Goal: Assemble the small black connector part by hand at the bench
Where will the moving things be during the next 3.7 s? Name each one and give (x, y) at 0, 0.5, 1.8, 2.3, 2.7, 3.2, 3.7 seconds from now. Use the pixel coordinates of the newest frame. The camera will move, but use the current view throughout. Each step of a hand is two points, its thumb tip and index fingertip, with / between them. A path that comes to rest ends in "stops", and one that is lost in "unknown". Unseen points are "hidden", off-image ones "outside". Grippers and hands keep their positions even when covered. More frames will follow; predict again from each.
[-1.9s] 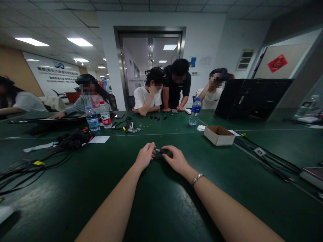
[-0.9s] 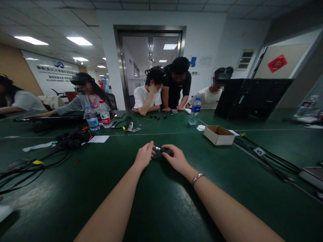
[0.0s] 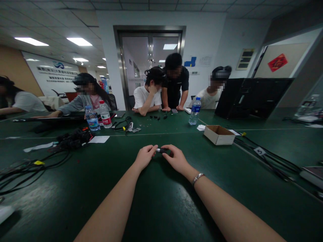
left hand: (157, 146)/(155, 154) (158, 150)/(158, 149) (157, 145)/(154, 155) (158, 146)/(155, 154) (159, 149)/(158, 148) (159, 148)/(158, 147) (160, 148)/(155, 153)

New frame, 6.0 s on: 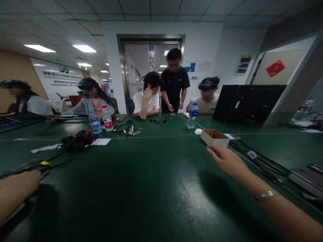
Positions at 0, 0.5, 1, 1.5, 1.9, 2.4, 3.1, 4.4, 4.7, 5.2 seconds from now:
black connector housing: hidden hidden hidden hidden (163, 158) (168, 155) (162, 153) stops
small silver metal insert: hidden hidden hidden hidden (152, 157) (154, 156) (155, 150) (156, 151) stops

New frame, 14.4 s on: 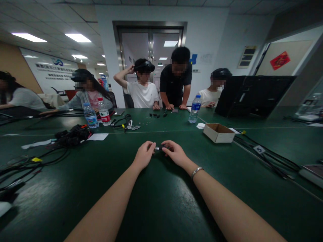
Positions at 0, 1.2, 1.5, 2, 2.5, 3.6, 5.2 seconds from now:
left hand: (156, 145)/(156, 148) (157, 147)/(157, 150) (155, 145)/(155, 155) (157, 147)/(156, 150) (153, 143)/(155, 148) (157, 147)/(156, 153) unknown

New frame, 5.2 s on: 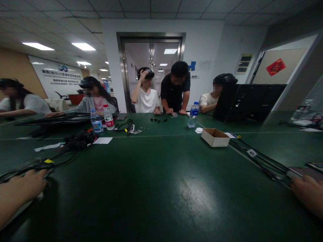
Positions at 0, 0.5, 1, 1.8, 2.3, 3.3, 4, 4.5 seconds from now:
black connector housing: hidden hidden hidden (154, 157) (156, 151) (163, 151) stops

